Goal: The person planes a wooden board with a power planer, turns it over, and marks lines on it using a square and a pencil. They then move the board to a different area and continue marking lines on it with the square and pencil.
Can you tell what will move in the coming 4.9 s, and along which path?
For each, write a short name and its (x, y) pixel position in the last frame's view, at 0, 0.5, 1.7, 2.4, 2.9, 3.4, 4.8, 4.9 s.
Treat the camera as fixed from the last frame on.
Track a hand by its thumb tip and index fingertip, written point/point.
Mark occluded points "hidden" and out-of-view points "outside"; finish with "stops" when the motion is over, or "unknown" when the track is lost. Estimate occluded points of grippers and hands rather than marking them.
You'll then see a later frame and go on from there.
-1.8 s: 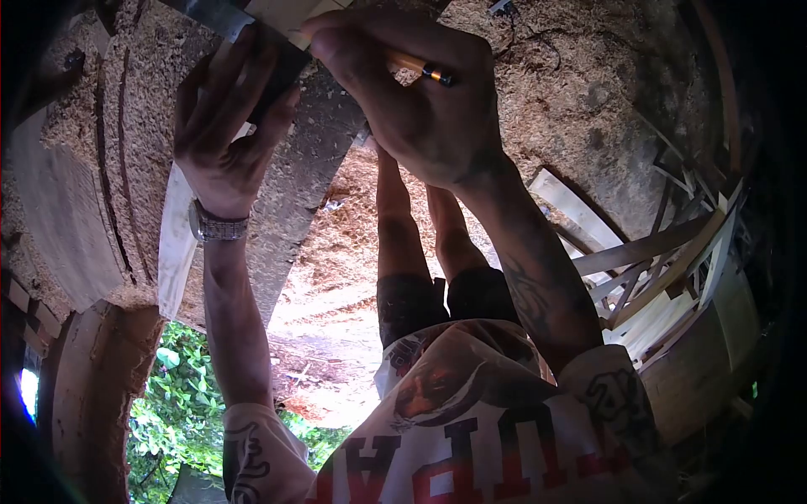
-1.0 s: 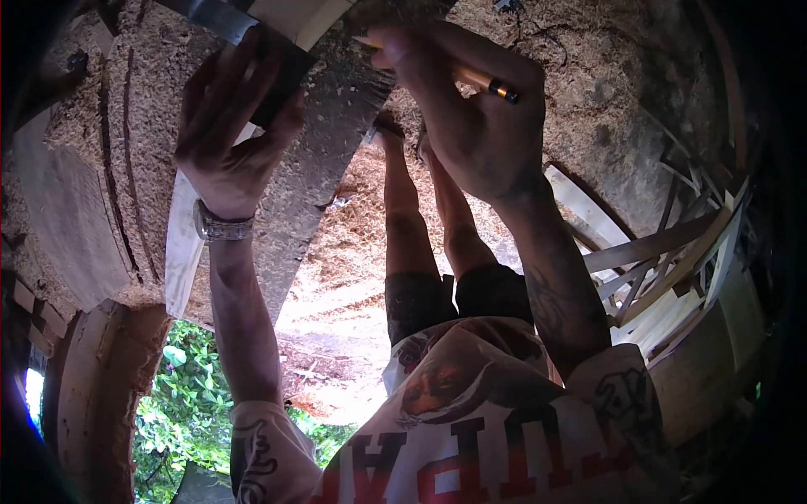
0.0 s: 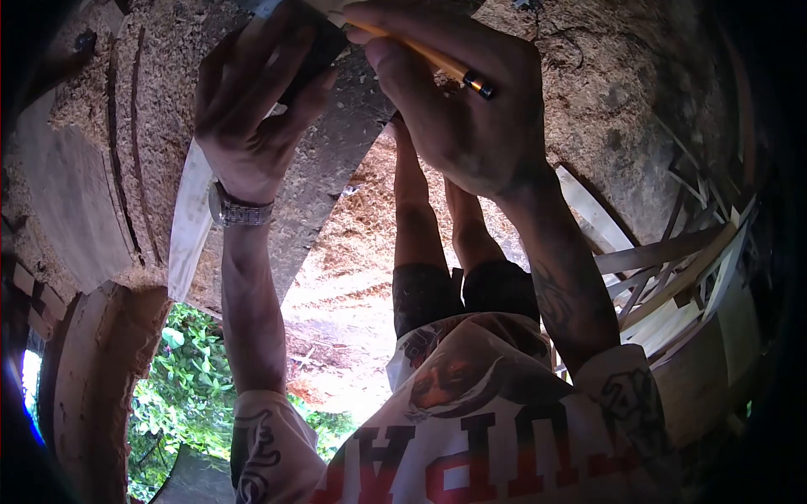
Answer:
steel try square with black stock: (267, 8) (263, 8) (257, 1) outside outside outside outside outside
yellow pencil: (422, 53) (408, 54) (356, 19) (363, 23) (349, 11) (336, 1) hidden hidden
left hand: (328, 73)/(313, 24) (325, 70)/(315, 24) (325, 78)/(309, 32) (322, 80)/(308, 31) (319, 80)/(304, 29) (319, 81)/(263, 19) (280, 86)/(224, 25) (245, 98)/(199, 42)
right hand: (388, 38)/outside (372, 41)/(362, 8) (307, 20)/outside (305, 16)/outside (298, 8)/outside (301, 6)/outside (325, 18)/(335, 60) (338, 20)/(355, 68)

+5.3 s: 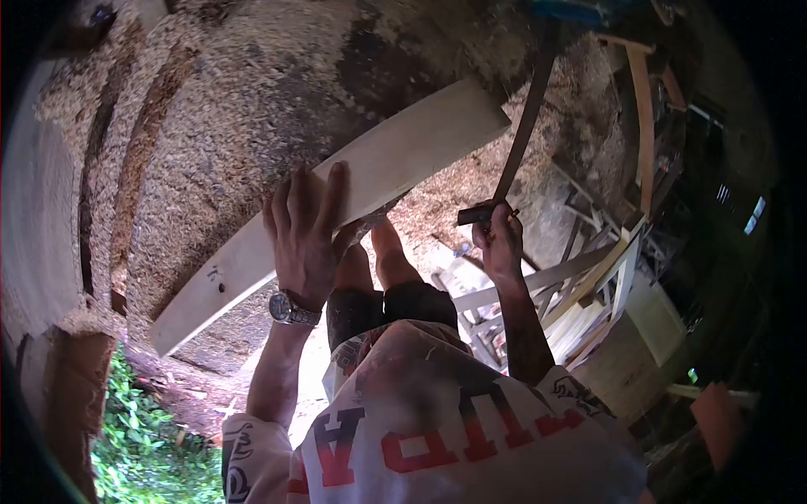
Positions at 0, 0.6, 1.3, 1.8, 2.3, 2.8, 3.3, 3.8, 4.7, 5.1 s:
long pale wooden board: (338, 192) (365, 191) (305, 246) stops
steel try square with black stock: (520, 145) (403, 184) (383, 181) (388, 181) (392, 181) (408, 190) (425, 189) (422, 190) stops
left hand: (357, 219)/(336, 163) (377, 181)/(350, 140) (377, 176)/(345, 159) (378, 173)/(346, 154) (380, 175)/(349, 156) (380, 170)/(370, 160) (379, 170)/(367, 162) (387, 172)/(378, 164) stops
right hand: (501, 204)/(481, 209) (436, 226)/(425, 233) (449, 202)/(446, 217) (445, 208)/(443, 221) (448, 205)/(448, 219) (451, 207)/(440, 205) (462, 196)/(461, 209) (460, 196)/(455, 206) (450, 191)/(438, 189) (454, 197)/(442, 192)

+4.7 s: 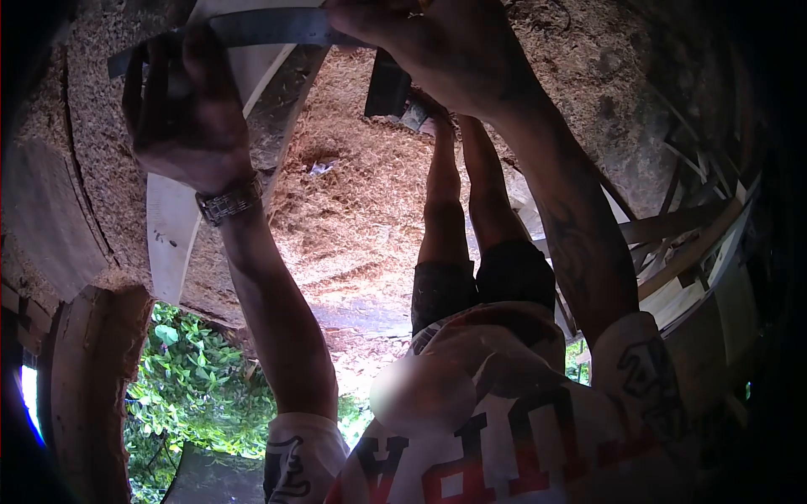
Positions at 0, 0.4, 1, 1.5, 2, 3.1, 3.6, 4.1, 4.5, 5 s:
steel try square with black stock: (280, 25) (274, 27) (274, 27) (272, 26) (231, 32) (223, 34) (226, 34) (228, 34) (229, 32) (239, 31)
left hand: (224, 29)/(184, 26) (218, 30)/(182, 29) (217, 32)/(185, 28) (217, 31)/(186, 26) (195, 30)/(164, 37) (192, 34)/(163, 42) (190, 34)/(163, 33) (199, 32)/(169, 26) (199, 32)/(170, 27) (207, 37)/(159, 41)
right hand: (340, 3)/(342, 18) (343, 7)/(343, 17) (342, 0)/(343, 16) (332, 9)/(348, 22) (309, 15)/(334, 17) stops

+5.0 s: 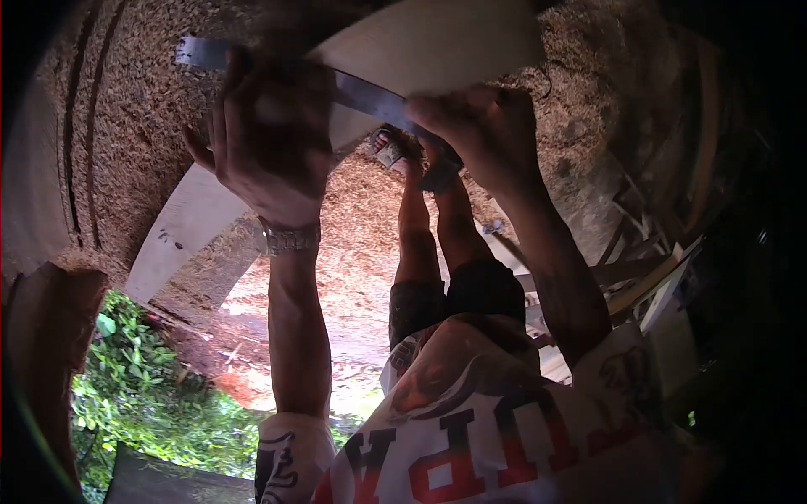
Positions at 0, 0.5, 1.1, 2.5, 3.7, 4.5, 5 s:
steel try square with black stock: (351, 91) (372, 103) (381, 98) (380, 102) (307, 81) (319, 84) (357, 96)
yellow pencil: hidden hidden hidden (500, 107) (419, 80) (439, 84) (575, 139)
left hand: (322, 83)/(267, 56) (371, 96)/(316, 66) (361, 90)/(294, 64) (370, 90)/(311, 64) (351, 91)/(242, 47) (359, 95)/(254, 45) (362, 94)/(252, 45)
right hand: (413, 109)/(419, 102) (430, 105)/(433, 94) (512, 96)/(471, 86) (462, 105)/(453, 111) (365, 84)/(339, 56) (393, 87)/(369, 63) (468, 137)/(463, 142)

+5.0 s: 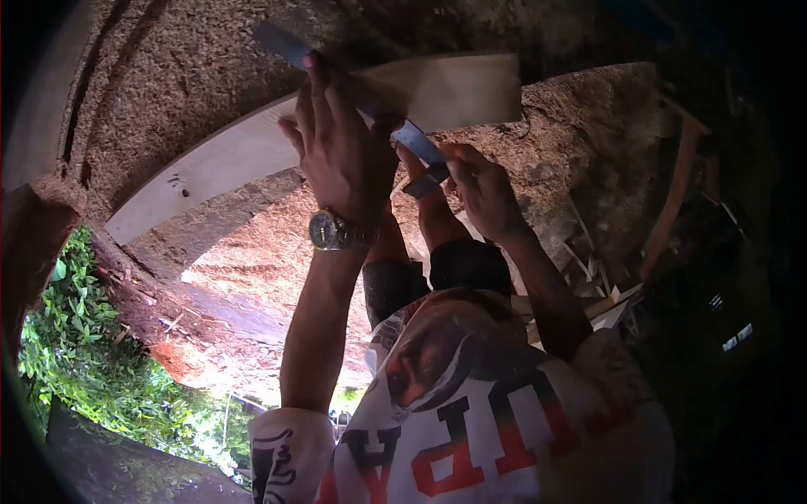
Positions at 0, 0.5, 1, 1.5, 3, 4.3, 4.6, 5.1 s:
long pale wooden board: (280, 141) (283, 134) (259, 143) (207, 177) (179, 210) (169, 251) stops
steel try square with black stock: (385, 116) (554, 146) (513, 153) (511, 158) (200, 176) (154, 262) stops
yellow pencil: (524, 180) (567, 214) (508, 243) hidden (265, 215) (129, 282) (133, 274) (139, 275)
left hand: (389, 116)/(333, 59) (283, 169)/(246, 112) (282, 173)/(239, 121) (241, 182)/(202, 133) (127, 280)/(127, 272) (167, 268)/(175, 260) stops
right hand: (450, 163)/(445, 166) (550, 193)/(539, 198) (495, 222)/(483, 226) (494, 221)/(492, 219) (257, 218)/(260, 212) (123, 285)/(136, 279) (144, 276)/(141, 270) (150, 276)/(149, 272)

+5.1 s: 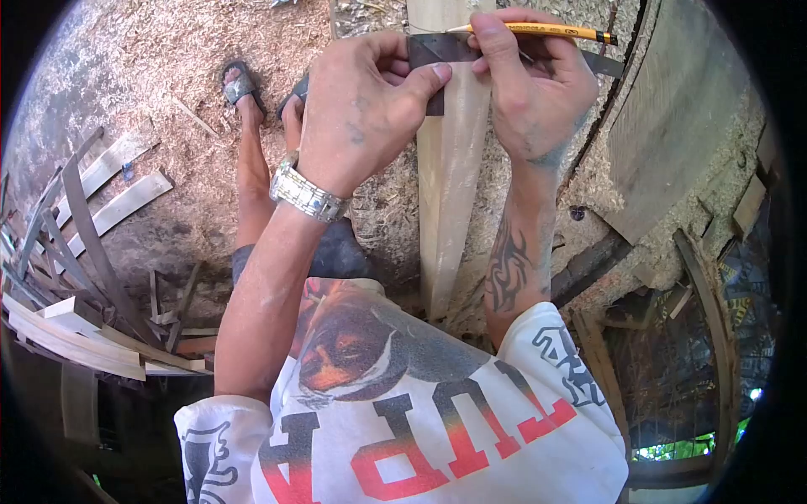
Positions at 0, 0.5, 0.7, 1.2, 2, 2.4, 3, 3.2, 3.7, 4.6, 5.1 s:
steel try square with black stock: (463, 48) (460, 48) (462, 48) (462, 48) (467, 48) (477, 47) (491, 47) (488, 46) (467, 49) (496, 46) (511, 41)
yellow pencil: (532, 29) (524, 35) (536, 35) (535, 31) (535, 36) (563, 44) (583, 46) (566, 40) (536, 34) (558, 124) (492, 178)
left hand: (439, 72)/(419, 74) (439, 73)/(419, 75) (439, 74)/(422, 73) (439, 73)/(423, 70) (443, 73)/(423, 69) (440, 73)/(419, 72) (442, 75)/(419, 70) (442, 72)/(421, 69) (444, 75)/(420, 71) (446, 73)/(423, 73) (460, 82)/(438, 77)
right hand: (489, 16)/(495, 15) (478, 27)/(487, 16) (485, 26)/(494, 19) (482, 25)/(490, 18) (493, 31)/(498, 23) (509, 31)/(517, 26) (535, 28)/(541, 22) (522, 24)/(528, 22) (497, 21)/(505, 22) (559, 108)/(533, 87) (445, 184)/(476, 169)

